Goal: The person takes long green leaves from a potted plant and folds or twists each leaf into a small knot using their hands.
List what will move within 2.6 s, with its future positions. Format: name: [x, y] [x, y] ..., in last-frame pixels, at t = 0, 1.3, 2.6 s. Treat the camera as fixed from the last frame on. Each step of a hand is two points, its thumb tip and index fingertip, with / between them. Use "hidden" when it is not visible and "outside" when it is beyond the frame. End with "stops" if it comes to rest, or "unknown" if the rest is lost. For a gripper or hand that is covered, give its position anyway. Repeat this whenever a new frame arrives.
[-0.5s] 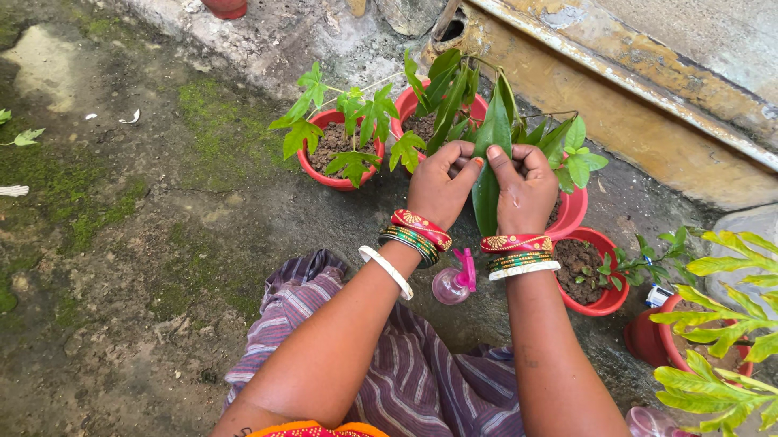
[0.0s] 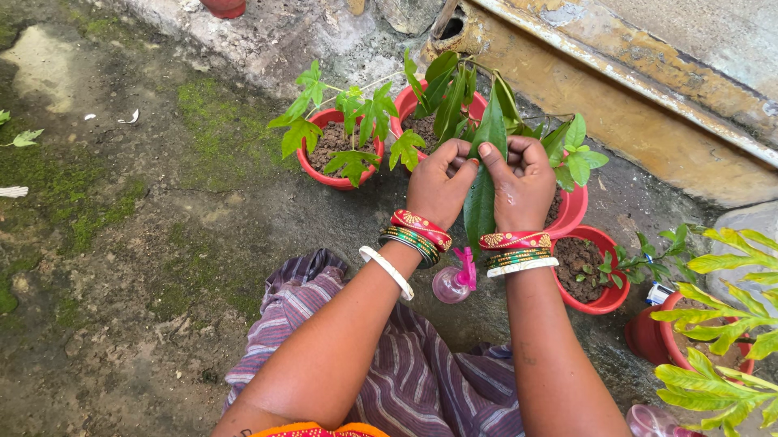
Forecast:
long dark green leaf: [485, 166] [485, 149] [476, 135]
left hand: [475, 163]/[474, 155] [467, 155]/[465, 147] [457, 146]/[456, 148]
right hand: [486, 147]/[499, 145] [473, 175]/[480, 161] [459, 189]/[468, 164]

